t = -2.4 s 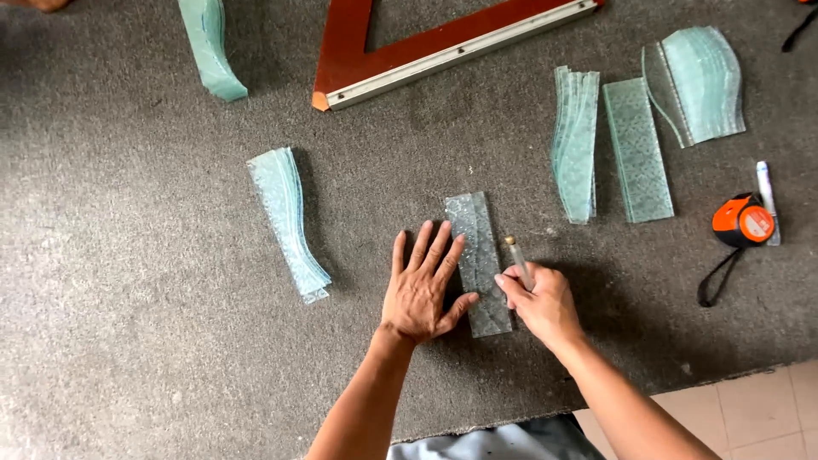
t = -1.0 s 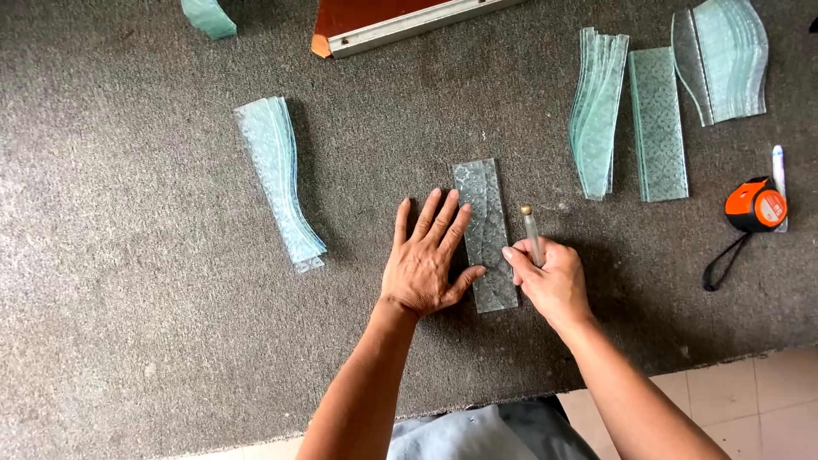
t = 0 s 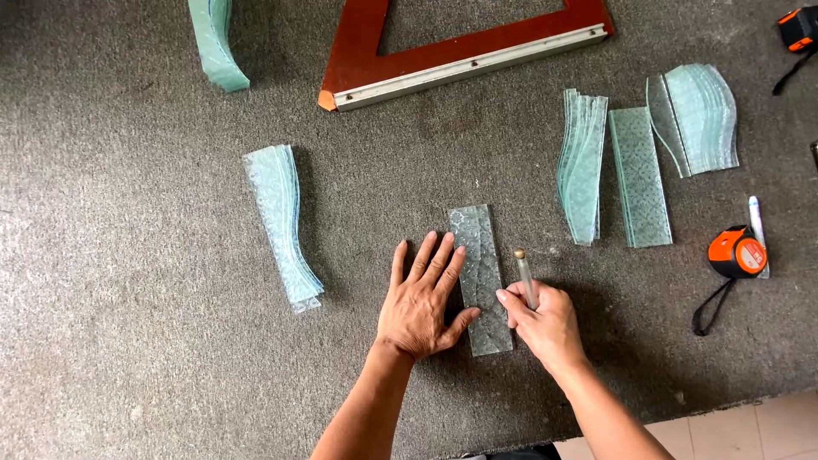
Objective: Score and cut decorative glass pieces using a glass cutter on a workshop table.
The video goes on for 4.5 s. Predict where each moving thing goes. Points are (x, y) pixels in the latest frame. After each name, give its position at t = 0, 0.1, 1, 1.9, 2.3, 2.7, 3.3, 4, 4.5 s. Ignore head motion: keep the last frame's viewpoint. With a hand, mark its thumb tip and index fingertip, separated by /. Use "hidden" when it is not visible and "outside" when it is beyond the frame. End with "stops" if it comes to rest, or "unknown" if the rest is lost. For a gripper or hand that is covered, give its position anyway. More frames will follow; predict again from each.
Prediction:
pen-style glass cutter with brass cap: (527, 280) (527, 279) (528, 278) (532, 279) (562, 271) (579, 236) (547, 238) (540, 234) (539, 236)
right hand: (501, 294)/(504, 302) (501, 295)/(504, 302) (503, 294)/(507, 302) (505, 295)/(509, 301) (540, 278)/(527, 294) (542, 225)/(540, 224) (509, 216)/(512, 222) stops

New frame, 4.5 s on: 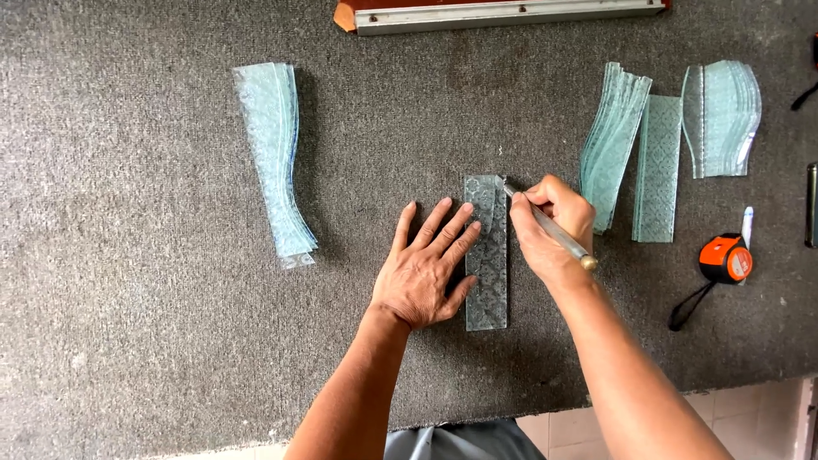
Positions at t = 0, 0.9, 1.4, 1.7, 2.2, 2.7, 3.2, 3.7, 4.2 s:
pen-style glass cutter with brass cap: (550, 225) (544, 260) (542, 292) (530, 309) (522, 330) (530, 347) (539, 364) (550, 379) (480, 263)
wavy patterned glass template: (478, 250) (478, 250) (478, 250) (478, 250) (478, 250) (478, 250) (478, 250) (478, 250) (446, 228)
patterned glass strip: (486, 252) (488, 252) (487, 254) (483, 255) (482, 254) (481, 252) (484, 250) (483, 245) (453, 226)
left hand: (472, 282)/(475, 222) (475, 282)/(477, 222) (474, 283)/(476, 224) (473, 284)/(474, 225) (470, 282)/(471, 223) (469, 281)/(470, 221) (469, 280)/(472, 219) (468, 273)/(473, 216) (435, 300)/(425, 288)
right hand: (516, 194)/(523, 209) (516, 228)/(524, 244) (513, 253)/(520, 271) (505, 266)/(511, 285) (497, 286)/(505, 304) (498, 306)/(506, 321) (506, 329)/(521, 342) (524, 357)/(537, 362) (476, 281)/(478, 280)

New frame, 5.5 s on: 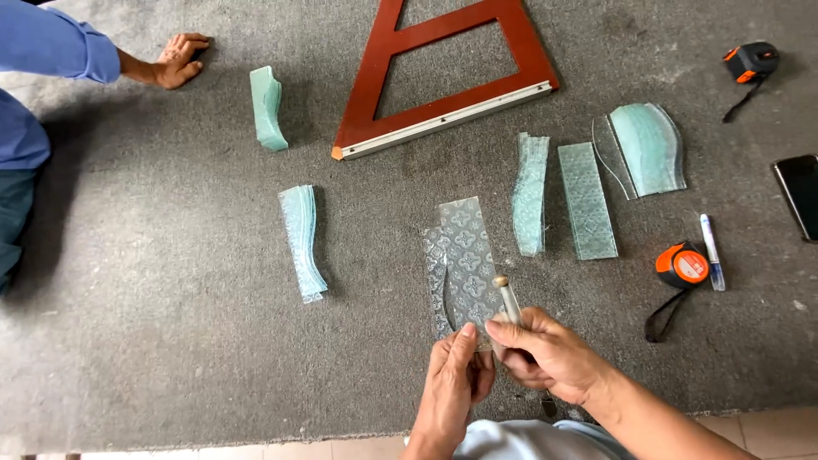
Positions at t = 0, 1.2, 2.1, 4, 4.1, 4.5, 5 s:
pen-style glass cutter with brass cap: (513, 313) (516, 316) (564, 233) hidden (650, 292) (554, 336) (545, 340)
wavy patterned glass template: (437, 284) (422, 279) (461, 284) stops
patterned glass strip: (469, 268) (436, 258) (391, 280) (297, 275) (303, 268) (325, 263) (323, 260)
curved glass offcut: hidden (454, 255) (530, 188) (559, 193) stops
patterned glass strip: (588, 201) (588, 201) (588, 201) hidden (616, 254) (520, 301) (516, 301)
left hand: (466, 325)/(486, 366) (448, 318)/(469, 357) (403, 316)/(377, 323) (290, 278)/(279, 278) (302, 275)/(295, 273) (327, 265)/(319, 267) (325, 268)/(314, 263)
right hand: (497, 324)/(507, 353) (496, 320)/(510, 351) (547, 247)/(574, 268) unknown

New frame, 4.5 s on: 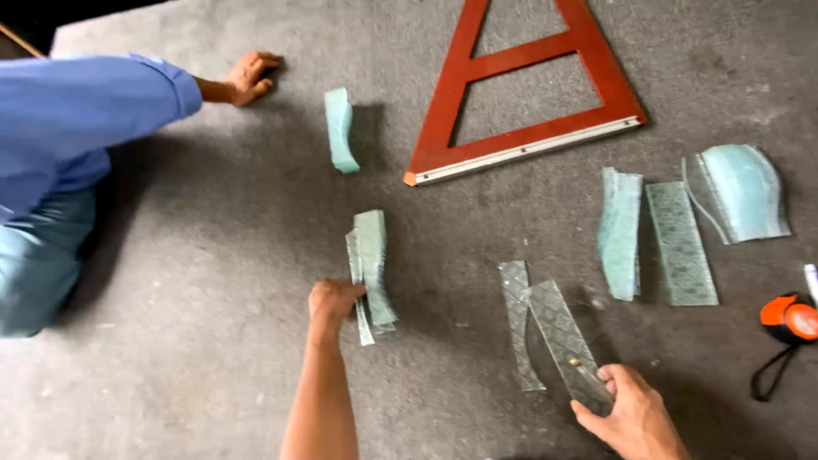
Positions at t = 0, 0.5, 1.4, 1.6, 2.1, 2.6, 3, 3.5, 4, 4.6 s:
pen-style glass cutter with brass cap: (594, 378) (584, 381) (560, 366) (551, 362) (562, 356) (564, 344) (571, 347) (578, 349) (638, 317) (578, 291)
patterned glass strip: (358, 286) (357, 284) (369, 267) (376, 269) stops
patterned glass strip: (566, 345) (559, 343) (556, 331) (548, 329) (534, 335) (527, 329) (523, 328) (523, 326) (507, 309) (489, 297)
left hand: (359, 288)/(350, 288) (358, 291)/(347, 284) (379, 267)/(351, 259) (419, 275)/(388, 249) (523, 367)/(524, 318) (522, 367)/(517, 313) (523, 369)/(519, 315) (527, 370)/(520, 315) (531, 366)/(523, 313) (528, 357)/(524, 309)
right hand: (573, 404)/(604, 376) (564, 407)/(599, 379) (544, 383)/(580, 367) (535, 379)/(572, 359) (550, 367)/(565, 365) (546, 360)/(560, 360) (548, 362)/(561, 360) (550, 363)/(564, 359) (616, 298)/(595, 300) (546, 271)/(551, 278)

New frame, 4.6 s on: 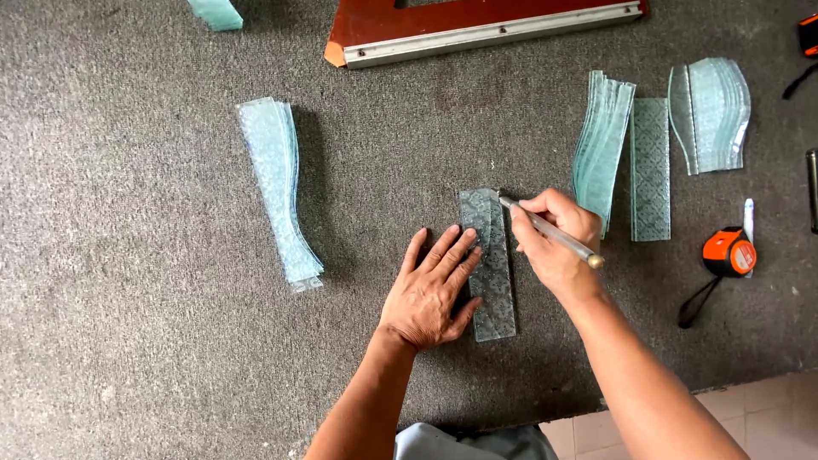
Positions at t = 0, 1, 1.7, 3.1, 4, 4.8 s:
pen-style glass cutter with brass cap: (551, 231) (541, 231) (539, 262) (531, 340) (547, 377) (457, 277)
wavy patterned glass template: (478, 264) (478, 264) (478, 264) (478, 264) (478, 264) (436, 234)
patterned glass strip: (487, 264) (487, 263) (488, 261) (486, 261) (485, 260) (443, 232)
left hand: (478, 302)/(476, 247) (476, 297)/(477, 247) (477, 295)/(479, 247) (473, 295)/(470, 253) (472, 293)/(469, 251) (432, 297)/(426, 285)
right hand: (514, 204)/(518, 213) (512, 204)/(518, 219) (513, 232)/(520, 245) (502, 300)/(511, 316) (513, 345)/(529, 353) (463, 291)/(473, 277)

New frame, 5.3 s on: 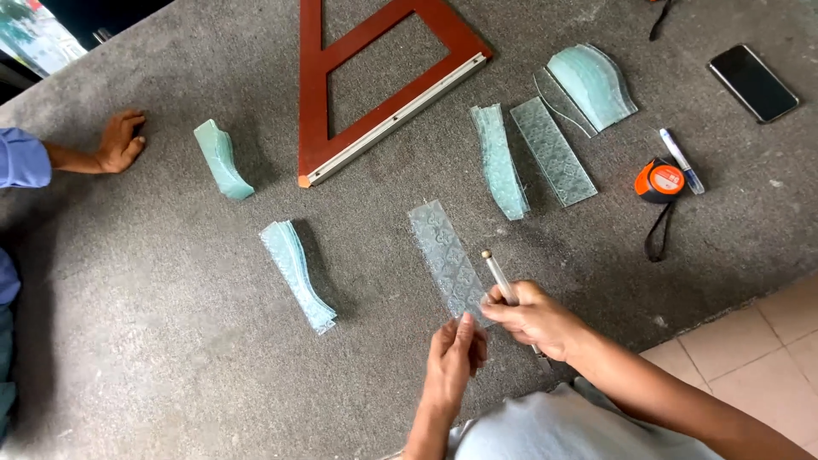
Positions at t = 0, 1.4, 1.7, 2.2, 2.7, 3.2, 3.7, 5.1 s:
pen-style glass cutter with brass cap: (507, 291) (542, 189) (512, 192) (581, 184) (583, 180) (611, 178) (599, 313) (573, 305)
patterned glass strip: (451, 266) (404, 299) (383, 302) (406, 308) (342, 306) (294, 298) (298, 323) (302, 292)
curved glass offcut: hidden (524, 151) (484, 166) (498, 167) stops
patterned glass strip: (553, 151) (553, 151) (553, 151) (546, 153) (560, 156) (573, 158) (548, 287) (535, 294)
left hand: (464, 315)/(480, 341) (414, 349)/(421, 365) (403, 331)/(373, 336) (412, 321)/(403, 328) (353, 321)/(346, 323) (311, 311)/(306, 315) (306, 329)/(290, 337) (302, 292)/(291, 307)
right hand: (485, 309)/(489, 309) (528, 202)/(545, 222) (499, 206)/(519, 225) (568, 209)/(592, 205) (570, 211)/(606, 182) (585, 215)/(608, 207) (578, 338)/(591, 311) (566, 320)/(585, 317)

